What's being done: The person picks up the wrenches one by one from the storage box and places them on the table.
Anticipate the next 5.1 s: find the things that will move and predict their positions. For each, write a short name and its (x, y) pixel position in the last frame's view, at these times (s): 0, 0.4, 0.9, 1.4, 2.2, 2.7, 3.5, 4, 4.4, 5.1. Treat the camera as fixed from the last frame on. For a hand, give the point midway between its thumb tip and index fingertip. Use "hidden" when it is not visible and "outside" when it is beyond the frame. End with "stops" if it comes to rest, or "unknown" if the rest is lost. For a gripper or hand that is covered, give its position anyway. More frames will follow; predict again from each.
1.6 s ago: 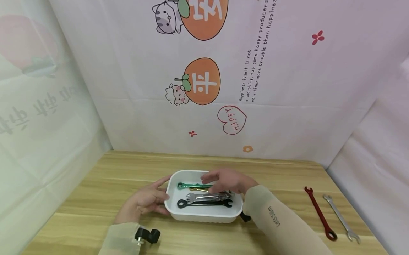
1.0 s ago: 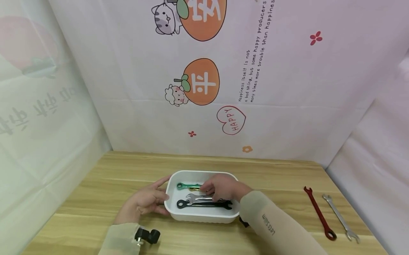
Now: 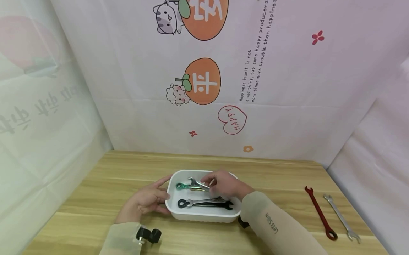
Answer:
large silver open-end wrench: (208, 188) (211, 180) (223, 173) (246, 175) (289, 203) (297, 209) (299, 211) (302, 213) (309, 213) (318, 215)
right hand: (210, 187) (212, 175) (224, 165) (248, 166) (289, 193) (299, 199) (303, 203) (300, 201) (307, 202) (314, 203)

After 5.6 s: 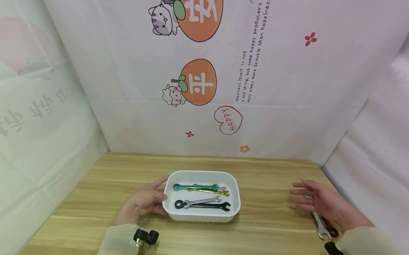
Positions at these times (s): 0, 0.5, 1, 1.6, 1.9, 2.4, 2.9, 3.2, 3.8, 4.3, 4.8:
small silver open-end wrench: (203, 201) (203, 201) (203, 201) (203, 201) (202, 201) (203, 203) (205, 187) (207, 180) (216, 177) (236, 176) (269, 180)
right hand: (301, 183) (240, 173) (204, 182) (202, 196) (204, 199) (204, 198) (207, 185) (209, 177) (219, 171) (240, 169) (272, 174)

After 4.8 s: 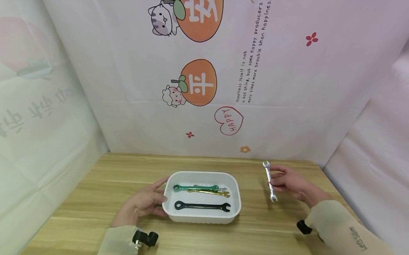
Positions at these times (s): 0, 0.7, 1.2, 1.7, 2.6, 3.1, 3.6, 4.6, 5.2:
small silver open-end wrench: (270, 181) (300, 206) (300, 211) (301, 212) (306, 213) stops
right hand: (273, 175) (302, 198) (303, 203) (304, 203) (309, 202) (282, 179) (211, 188) (203, 189) (207, 201)

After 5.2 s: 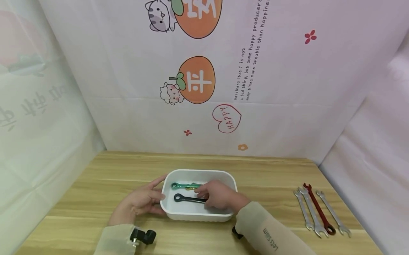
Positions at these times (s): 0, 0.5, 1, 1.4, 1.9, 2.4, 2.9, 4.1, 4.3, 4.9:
black combination wrench: (201, 200) (201, 200) (202, 189) (210, 181) (214, 180) (222, 172) (231, 162) (248, 170) (251, 172) (263, 175)
right hand: (205, 199) (207, 198) (207, 186) (213, 167) (226, 157) (243, 157) (247, 163) (253, 163) (255, 165) (268, 164)

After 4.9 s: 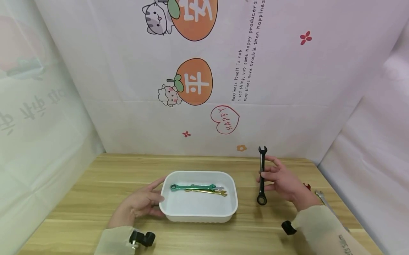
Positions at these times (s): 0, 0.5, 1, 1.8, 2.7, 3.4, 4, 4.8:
black combination wrench: (262, 176) (282, 179) (287, 200) (289, 211) (291, 212) (298, 212) stops
right hand: (266, 164) (284, 168) (288, 188) (290, 199) (290, 198) (297, 200) (274, 171) (201, 173)

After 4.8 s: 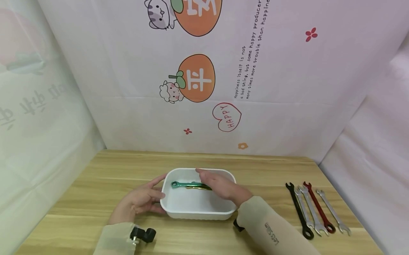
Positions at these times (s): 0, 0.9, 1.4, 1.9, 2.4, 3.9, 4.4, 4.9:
green combination wrench: (194, 184) (199, 202) (199, 201) (200, 201) (204, 191) (215, 168) (221, 169) (228, 172)
right hand: (202, 171) (199, 194) (201, 198) (204, 198) (205, 185) (232, 177) (225, 172) (230, 172)

